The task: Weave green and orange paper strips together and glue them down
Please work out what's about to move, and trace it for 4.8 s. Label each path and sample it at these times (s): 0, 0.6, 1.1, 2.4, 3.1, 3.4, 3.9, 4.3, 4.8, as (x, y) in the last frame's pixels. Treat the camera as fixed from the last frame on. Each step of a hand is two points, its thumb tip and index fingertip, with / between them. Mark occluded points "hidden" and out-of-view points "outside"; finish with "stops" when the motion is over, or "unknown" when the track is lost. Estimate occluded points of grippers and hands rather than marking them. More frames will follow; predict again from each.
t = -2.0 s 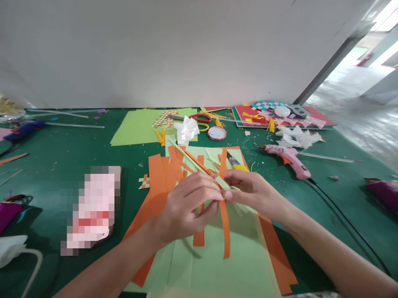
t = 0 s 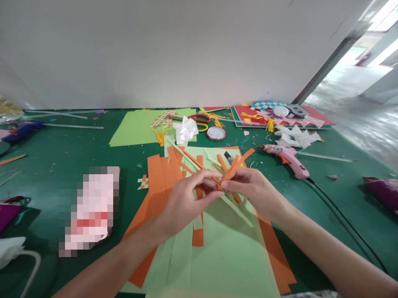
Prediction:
left hand: (223, 193)/(223, 180) (225, 194)/(223, 182) (221, 191)/(216, 193) (219, 190)/(218, 192) (218, 184)/(216, 182) (217, 185)/(216, 183) (221, 187)/(216, 179) (218, 185)/(214, 180) (219, 188)/(217, 187)
right hand: (219, 183)/(222, 186) (220, 183)/(223, 187) (223, 178)/(226, 182) (229, 169)/(229, 179) (227, 183)/(220, 177) (221, 182)/(218, 186) (222, 177)/(224, 190) (224, 175)/(224, 183) (219, 182)/(226, 187)

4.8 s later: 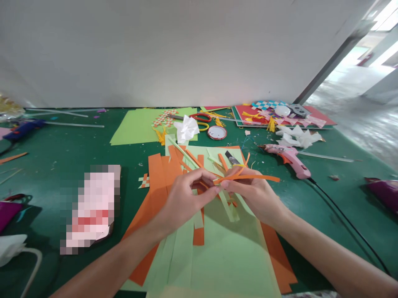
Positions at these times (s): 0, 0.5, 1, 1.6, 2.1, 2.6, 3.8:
left hand: (220, 187)/(218, 186) (222, 188)/(220, 196) (220, 192)/(217, 200) (216, 187)/(220, 196) (215, 185)/(214, 195) (211, 183)/(209, 195) unknown
right hand: (221, 181)/(227, 187) (222, 182)/(231, 188) (220, 186)/(224, 189) (222, 183)/(229, 191) (223, 179)/(227, 190) (234, 167)/(233, 173) (242, 160)/(241, 158)

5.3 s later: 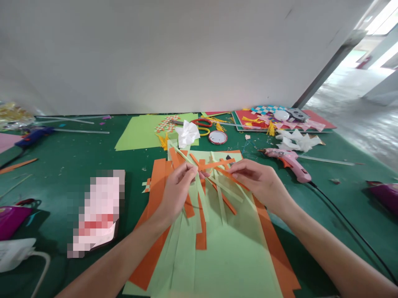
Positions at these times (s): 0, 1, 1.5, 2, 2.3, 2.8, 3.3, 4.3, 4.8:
woven orange and green paper strips: (201, 169) (191, 165) (192, 164) (191, 166) (193, 166) (193, 166) (192, 167) (203, 183) (204, 184)
left hand: (197, 165)/(196, 179) (190, 163)/(191, 172) (189, 163)/(193, 173) (191, 163)/(193, 173) (193, 163)/(194, 174) (192, 163)/(194, 175) (191, 164)/(192, 176) (201, 175)/(197, 187) (202, 178)/(199, 189)
right hand: (233, 174)/(228, 175) (227, 189)/(227, 185) (232, 185)/(233, 189) (235, 181)/(233, 189) (234, 182)/(232, 190) (235, 183)/(236, 194) (239, 175)/(237, 180) (261, 154)/(254, 163) (255, 160)/(249, 169)

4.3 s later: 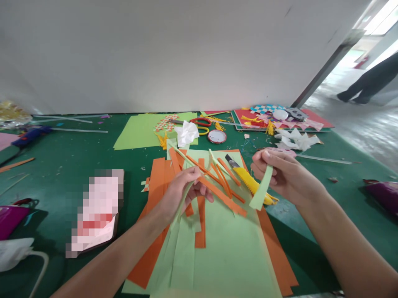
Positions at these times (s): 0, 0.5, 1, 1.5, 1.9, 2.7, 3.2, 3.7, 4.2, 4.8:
woven orange and green paper strips: (203, 181) (204, 182) (204, 182) (208, 188) (215, 193) (220, 194) (222, 196) (224, 198) (223, 199) (221, 191)
folded green paper strip: (262, 189) (260, 195) (251, 197) (238, 204) (233, 217) (252, 207) (233, 210) (232, 214) (231, 229) (226, 206)
left hand: (200, 174)/(196, 186) (202, 177)/(198, 188) (201, 177)/(198, 187) (209, 182)/(205, 192) (220, 188)/(214, 199) (218, 191)/(214, 203) (218, 193)/(215, 204) (224, 201)/(220, 209) (225, 201)/(221, 208) (220, 187)/(217, 197)
right hand: (260, 153)/(253, 161) (254, 158)/(248, 168) (247, 161)/(242, 171) (237, 170)/(230, 179) (230, 182)/(223, 189) (239, 175)/(232, 181) (234, 180)/(227, 182) (228, 193)/(221, 191) (227, 196)/(220, 194) (231, 181)/(226, 180)

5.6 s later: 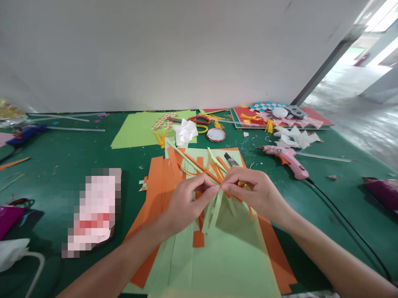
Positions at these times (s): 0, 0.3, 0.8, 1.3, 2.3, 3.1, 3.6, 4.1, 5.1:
woven orange and green paper strips: (218, 189) (219, 186) (220, 188) (219, 188) (217, 187) (218, 187) (217, 188) (211, 178) (205, 169)
folded green paper strip: (216, 209) (217, 206) (214, 209) (214, 210) (219, 213) (214, 210) (213, 217) (204, 203) hidden
left hand: (219, 187)/(214, 197) (217, 184)/(212, 195) (221, 188)/(213, 201) (220, 190)/(210, 202) (220, 189)/(218, 197) (219, 189)/(219, 198) (219, 190)/(218, 200) (212, 179)/(208, 188) (204, 169)/(205, 175)
right hand: (221, 185)/(224, 194) (223, 185)/(221, 189) (224, 184)/(226, 193) (223, 186)/(220, 187) (226, 184)/(219, 187) (226, 183)/(220, 185) (225, 185)/(220, 189) (231, 176)/(227, 179) (224, 179)/(218, 173)

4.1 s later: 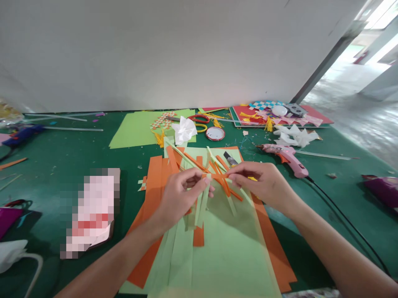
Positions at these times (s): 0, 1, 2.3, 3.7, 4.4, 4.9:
woven orange and green paper strips: (210, 177) (204, 168) (197, 161) (199, 162) stops
folded green paper strip: hidden hidden (238, 161) (239, 164) (236, 169) (239, 167)
left hand: (212, 178)/(208, 188) (203, 168)/(205, 174) (193, 160)/(199, 165) (196, 162)/(197, 171) stops
right hand: (231, 176)/(227, 178) (223, 178)/(217, 172) (240, 159)/(240, 157) (239, 159)/(240, 157) (235, 164)/(236, 159) (238, 165)/(239, 157)

